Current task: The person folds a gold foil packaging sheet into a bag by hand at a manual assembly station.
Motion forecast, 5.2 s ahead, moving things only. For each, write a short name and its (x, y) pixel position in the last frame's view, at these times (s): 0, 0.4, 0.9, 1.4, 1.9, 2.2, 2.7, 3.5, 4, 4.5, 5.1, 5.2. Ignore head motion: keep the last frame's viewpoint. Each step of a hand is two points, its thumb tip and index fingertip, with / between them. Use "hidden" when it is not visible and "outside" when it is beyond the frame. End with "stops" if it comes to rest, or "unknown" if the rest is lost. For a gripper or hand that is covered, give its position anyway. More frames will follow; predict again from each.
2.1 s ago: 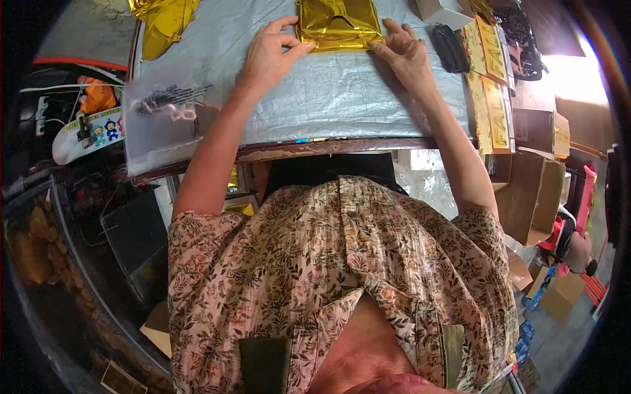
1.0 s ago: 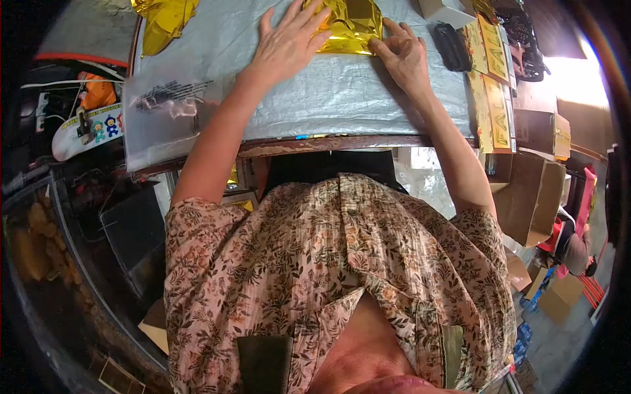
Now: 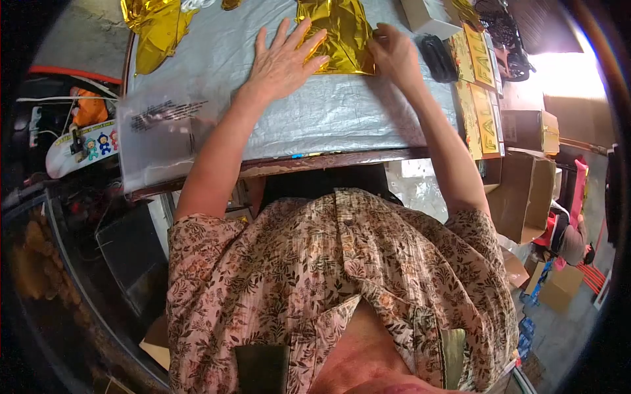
gold foil balloon sheet: (337, 33) (335, 29) (340, 54) (320, 90) (323, 90) (328, 78) (324, 66) (321, 69) (325, 67) (327, 59) stops
left hand: (322, 61)/(322, 32) (323, 60)/(321, 27) (283, 36)/(290, 19) (280, 53)/(305, 35) (289, 52)/(314, 39) (297, 28)/(294, 26) (295, 4)/(304, 8) (310, 9)/(307, 4) (297, 11)/(300, 5) (297, 9)/(298, 0) (295, 18)/(298, 4) (299, 18)/(301, 2)
right hand: (365, 38)/(376, 21) (354, 36)/(362, 39) (366, 42)/(356, 23) (369, 75)/(351, 50) (372, 68)/(349, 47) (367, 46)/(359, 22) (356, 19)/(356, 18) (360, 15)/(355, 13) (361, 17)/(357, 15) stops

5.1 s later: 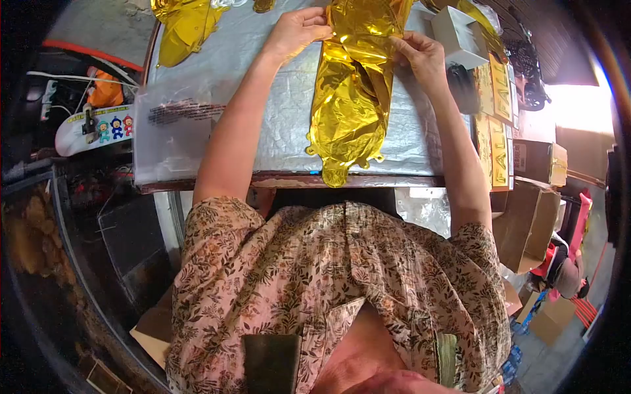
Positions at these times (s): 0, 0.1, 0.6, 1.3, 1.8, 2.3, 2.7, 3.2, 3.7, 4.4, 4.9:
gold foil balloon sheet: (355, 81) (355, 82) (356, 83) (352, 99) (354, 111) (355, 112) (358, 113) (360, 111) (367, 110) stops
left hand: (327, 31)/(332, 16) (332, 31)/(335, 16) (343, 35)/(338, 30) (333, 42)/(342, 31) (336, 58)/(350, 48) (335, 65)/(357, 58) (337, 66)/(358, 58) (344, 74)/(361, 54) (337, 69)/(362, 60) stops
right hand: (392, 38)/(389, 41) (391, 38)/(389, 40) (391, 40)/(389, 37) (397, 60)/(399, 48) (397, 69)/(394, 59) (408, 79)/(400, 64) (412, 78)/(410, 63) (403, 65)/(403, 55) (405, 58)/(407, 55) (401, 56)/(406, 54) (412, 58)/(413, 51)

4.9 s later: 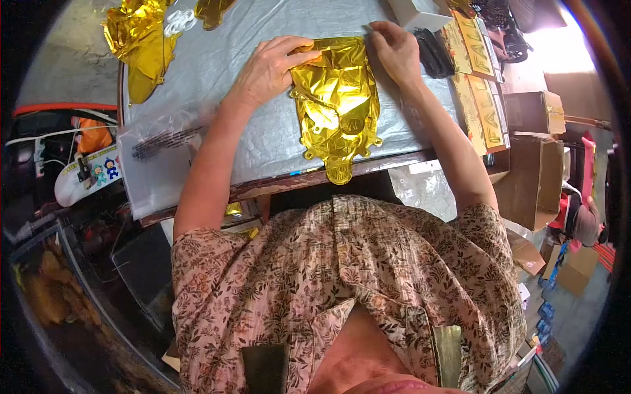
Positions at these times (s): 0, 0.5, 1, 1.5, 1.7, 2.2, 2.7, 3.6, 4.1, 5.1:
gold foil balloon sheet: (335, 101) (332, 104) (332, 102) (331, 103) (332, 104) (335, 104) (323, 76) stops
left hand: (296, 65)/(318, 52) (297, 63)/(318, 40) (291, 44)/(290, 30) (299, 48)/(298, 34) (308, 71)/(313, 48) (309, 73)/(316, 49) (309, 57)/(310, 34) (304, 66)/(309, 37) (331, 67)/(332, 34) (335, 71)/(346, 45)
right hand: (370, 34)/(370, 26) (326, 88)/(330, 51) (331, 84)/(331, 51) (331, 84)/(332, 54) (333, 80)/(333, 54) (374, 91)/(357, 76) (356, 62)/(339, 48) (362, 64)/(347, 51) (385, 63)/(370, 41) (358, 87)/(352, 64)

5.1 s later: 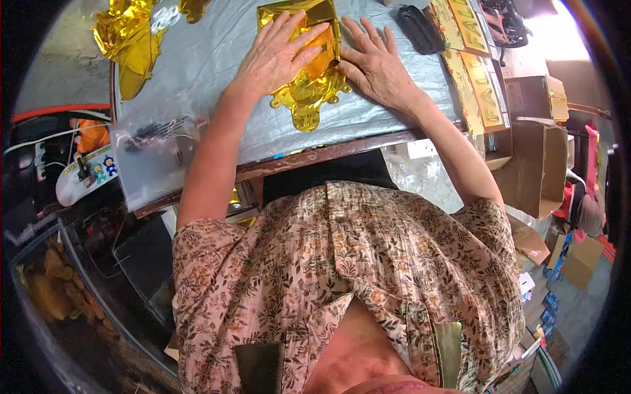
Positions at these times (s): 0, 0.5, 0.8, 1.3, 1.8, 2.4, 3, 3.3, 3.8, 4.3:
gold foil balloon sheet: (304, 59) (304, 59) (303, 60) (301, 61) (302, 60) (300, 61) (299, 45) (297, 39) (303, 49) (304, 52)
left hand: (316, 51)/(326, 25) (318, 52)/(333, 29) (317, 51)/(330, 29) (319, 54)/(334, 34) (323, 60)/(332, 32) (239, 82)/(252, 60) (281, 76)/(298, 52) (280, 71)/(297, 51) (254, 50)/(273, 36) (252, 69)/(269, 43)
right hand: (340, 66)/(334, 44) (338, 84)/(335, 55) (329, 97)/(326, 64) (334, 107)/(318, 82) (356, 56)/(334, 43) (355, 58)/(336, 48) (354, 56)/(337, 48) stops

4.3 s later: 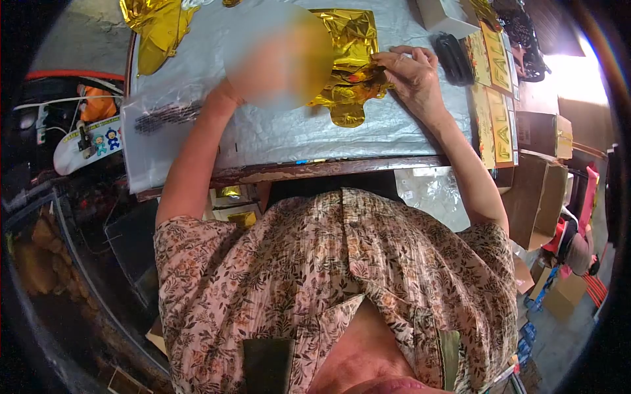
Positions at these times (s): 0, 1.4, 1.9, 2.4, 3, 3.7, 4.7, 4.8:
gold foil balloon sheet: (344, 61) (345, 40) (339, 38) (338, 38) (338, 70) (338, 58) stops
left hand: (289, 68)/(312, 45) (312, 60)/(310, 52) (314, 58)/(312, 50) (316, 58)/(312, 51) (306, 83)/(316, 54) (371, 96)/(357, 89) (346, 75)/(332, 71) (345, 76)/(331, 72)
right hand: (388, 72)/(379, 60) (379, 69)/(379, 60) (374, 67)/(375, 60) (375, 66)/(375, 62) (378, 75)/(375, 65) (377, 78)/(377, 67) (373, 71)/(376, 66) (374, 72)/(377, 65)

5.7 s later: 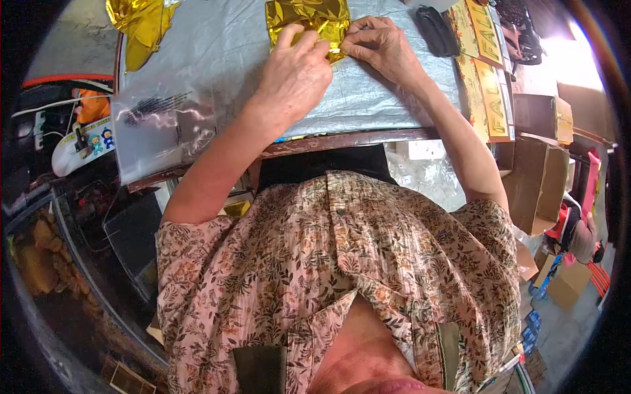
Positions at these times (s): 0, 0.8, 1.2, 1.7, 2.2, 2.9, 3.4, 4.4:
left hand: (322, 71)/(319, 64) (267, 15)/outside (288, 58)/(274, 55) (285, 51)/(269, 56) (300, 47)/(302, 15) (301, 44)/(305, 15) (301, 46)/(305, 16) (304, 42)/(311, 14)
right hand: (348, 49)/(346, 41) (345, 49)/(345, 41) (345, 48)/(343, 42) (340, 44)/(345, 42) (343, 41)/(348, 39) (337, 46)/(345, 36) (314, 83)/(323, 33) (309, 71)/(332, 22)

